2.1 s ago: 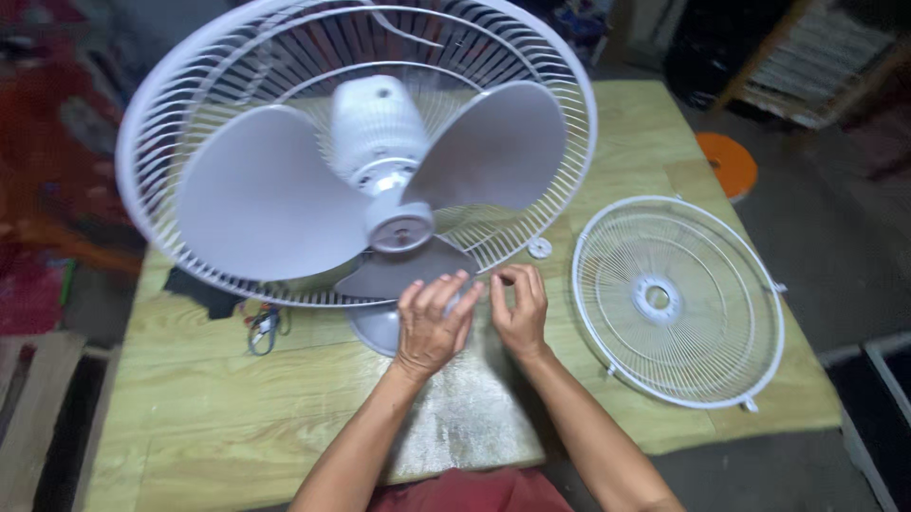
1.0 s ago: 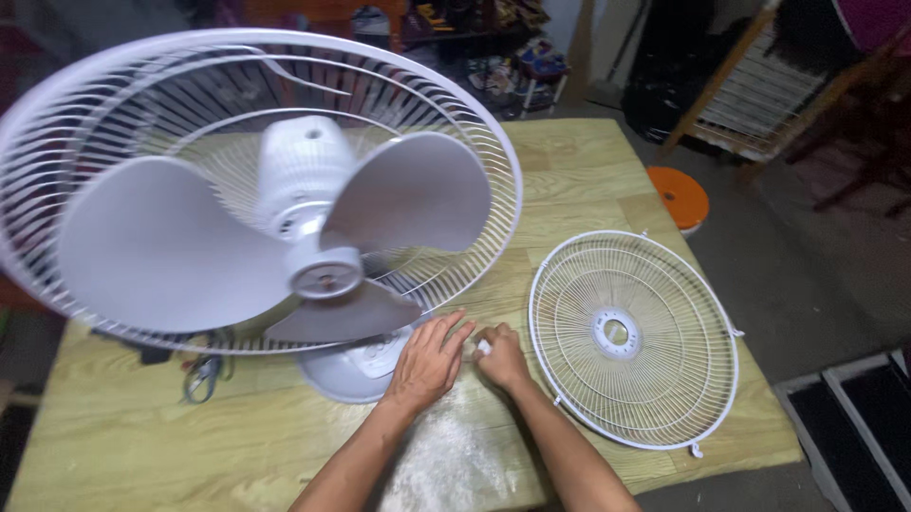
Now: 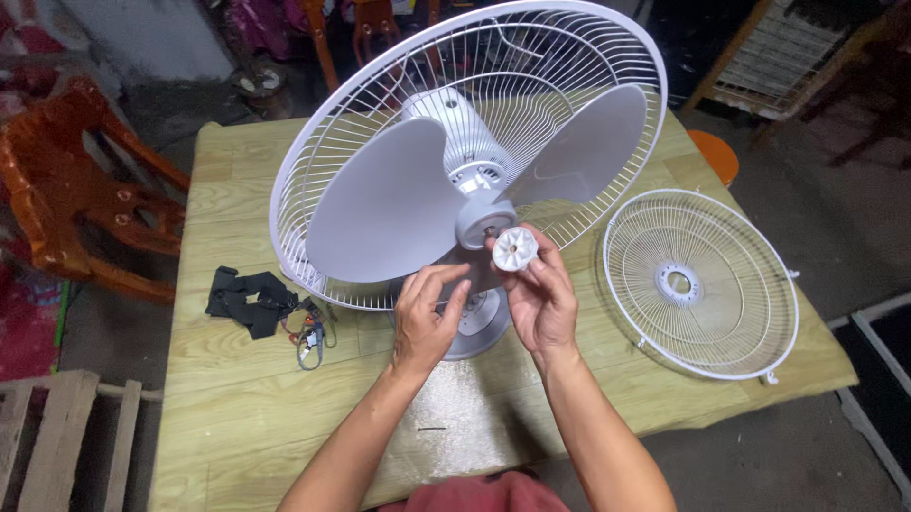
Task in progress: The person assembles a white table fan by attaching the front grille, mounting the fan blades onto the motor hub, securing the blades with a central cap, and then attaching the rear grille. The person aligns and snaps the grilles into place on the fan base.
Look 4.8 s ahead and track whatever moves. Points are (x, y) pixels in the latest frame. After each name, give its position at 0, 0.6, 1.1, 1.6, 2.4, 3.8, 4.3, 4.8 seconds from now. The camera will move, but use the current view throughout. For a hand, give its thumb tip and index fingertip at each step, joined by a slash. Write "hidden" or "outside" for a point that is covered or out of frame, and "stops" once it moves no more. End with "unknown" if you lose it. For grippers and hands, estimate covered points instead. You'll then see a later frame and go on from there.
white blade cap: (514, 249) (498, 242) (493, 238) (493, 232) (493, 230) (497, 230) (496, 229) (504, 227)
left hand: (469, 286)/(466, 266) (466, 270)/(452, 256) (421, 279)/(385, 251) (447, 222)/(461, 178) (462, 215)/(473, 177) (481, 230)/(467, 184) (483, 232)/(467, 185) (471, 227)/(470, 186)
right hand: (536, 262)/(526, 226) (483, 261)/(514, 232) (474, 256)/(502, 229) (474, 253)/(507, 225) (476, 253)/(506, 217) (478, 246)/(520, 219) (483, 251)/(508, 219) (488, 239)/(515, 220)

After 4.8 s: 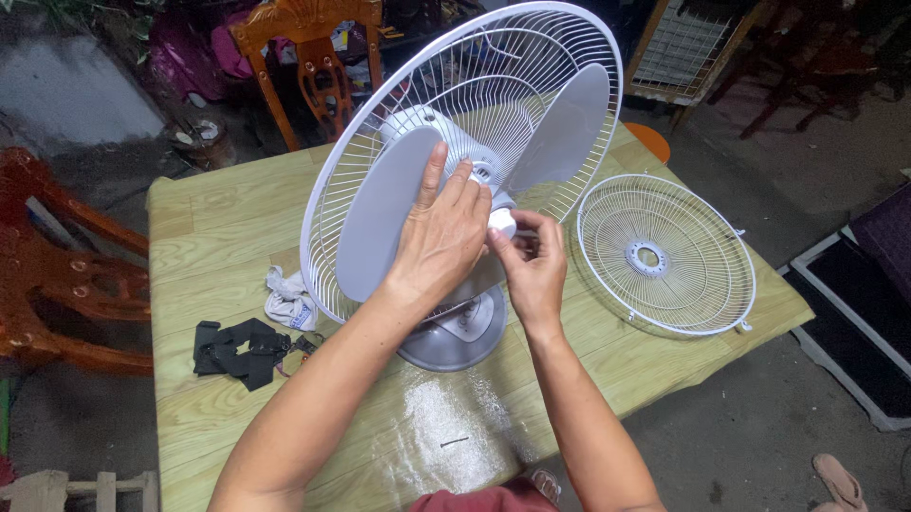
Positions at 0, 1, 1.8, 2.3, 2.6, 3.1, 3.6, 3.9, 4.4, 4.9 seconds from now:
right hand: (491, 235)/(512, 215) (484, 249)/(506, 222) (485, 251)/(514, 219) (510, 243)/(521, 221) (490, 253)/(521, 223) (483, 254)/(507, 222) (507, 247)/(538, 210) (487, 233)/(509, 221) (497, 223)/(504, 223) (493, 224)/(508, 218)

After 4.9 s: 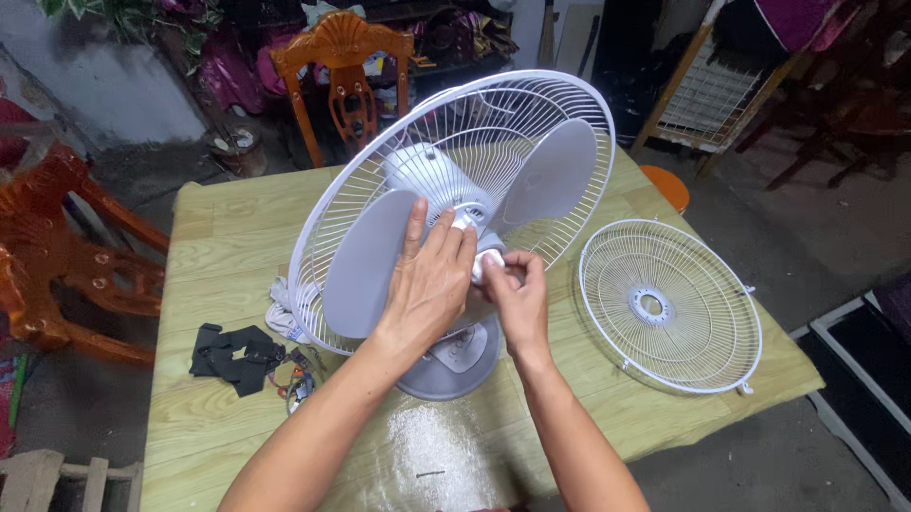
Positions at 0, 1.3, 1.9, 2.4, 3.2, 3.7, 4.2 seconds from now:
right hand: (487, 262)/(504, 257) (487, 274)/(508, 260) (476, 294)/(497, 257) (481, 272)/(510, 254) (484, 262)/(503, 258) stops

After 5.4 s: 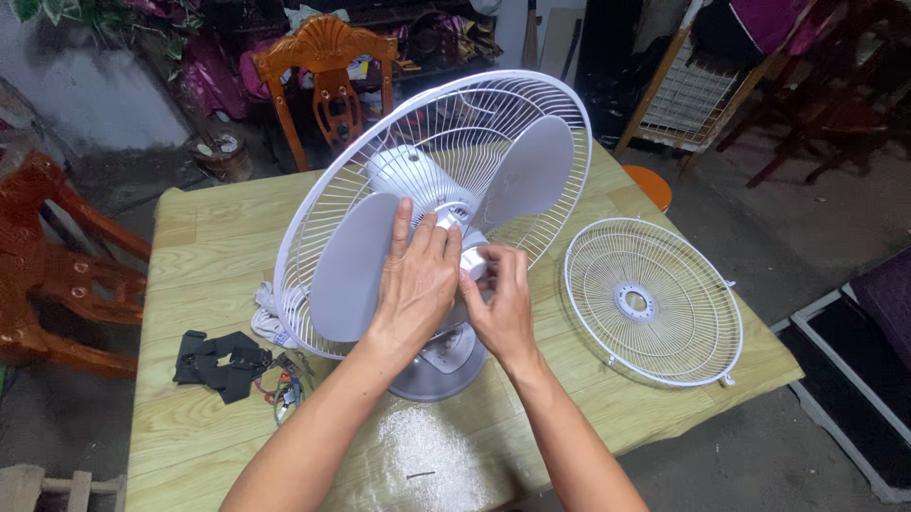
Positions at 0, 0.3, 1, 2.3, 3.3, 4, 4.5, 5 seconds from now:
left hand: (444, 262)/(449, 222) (447, 263)/(449, 223) (446, 264)/(448, 224) (440, 262)/(447, 224) (454, 272)/(442, 254) stops
right hand: (464, 273)/(482, 251) (468, 282)/(483, 254) (463, 273)/(487, 256) (480, 251)/(488, 255) (466, 257)/(490, 250) (460, 261)/(485, 249) (463, 267)/(492, 249) (457, 271)/(489, 242)

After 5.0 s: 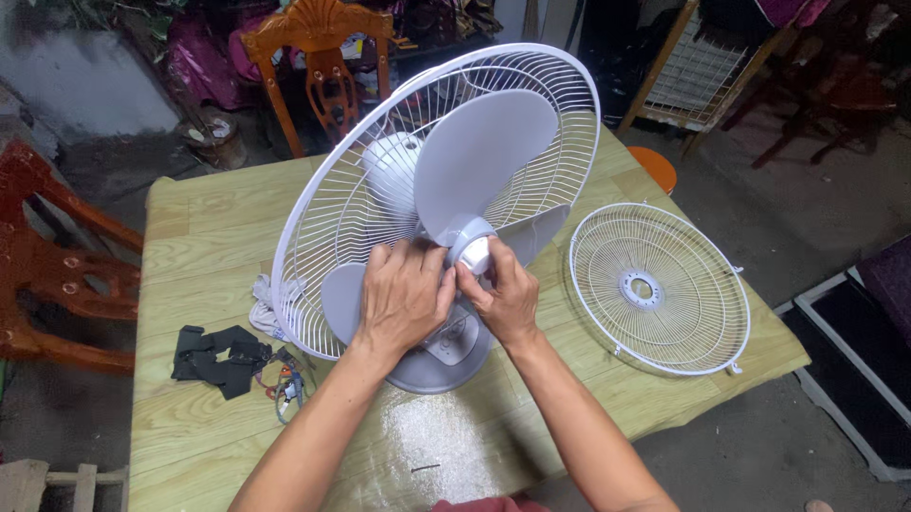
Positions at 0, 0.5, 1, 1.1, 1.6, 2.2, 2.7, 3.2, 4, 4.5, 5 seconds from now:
left hand: (452, 274)/(440, 251) (454, 276)/(441, 251) (454, 278)/(443, 248) (455, 279)/(443, 247) (454, 280)/(441, 251) (454, 281)/(442, 250) (453, 282)/(442, 252) (455, 284)/(444, 253) (451, 282)/(440, 253) (449, 284)/(437, 255) (463, 315)/(460, 298)
right hand: (457, 267)/(491, 235) (459, 262)/(491, 247) (456, 271)/(489, 246) (457, 271)/(489, 246) (460, 271)/(494, 246) (458, 272)/(491, 247) (457, 274)/(487, 248) (463, 278)/(488, 247) (455, 267)/(488, 249) (453, 273)/(483, 249) (468, 310)/(505, 268)

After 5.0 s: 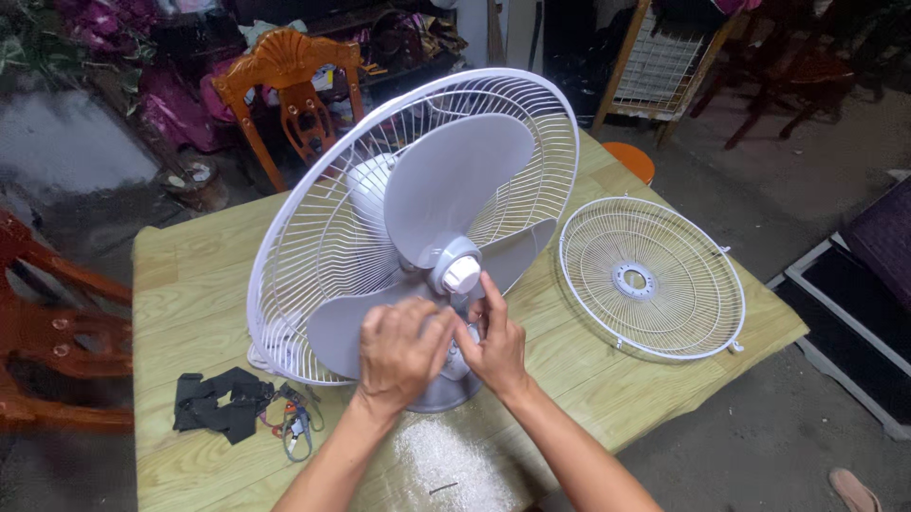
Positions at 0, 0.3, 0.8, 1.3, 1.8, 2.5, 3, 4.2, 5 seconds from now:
white round front grille: (648, 279) (648, 279) (652, 256) (670, 257) (701, 239) (683, 259) (695, 253) (693, 255) (656, 282)
left hand: (451, 325)/(446, 309) (495, 345)/(501, 324) (601, 313)/(601, 301) (610, 306)/(610, 285) (593, 250)/(573, 218) (614, 237)/(588, 204) (615, 242)/(599, 236) (588, 221)/(570, 213) (539, 264)/(536, 277)
right hand: (457, 319)/(488, 273) (482, 322)/(481, 298) (582, 330)/(587, 309) (637, 313)/(622, 310) (724, 213)/(716, 209) (781, 167)/(754, 197) (690, 182)/(689, 167) (681, 177)/(683, 170) (745, 153)/(719, 173)

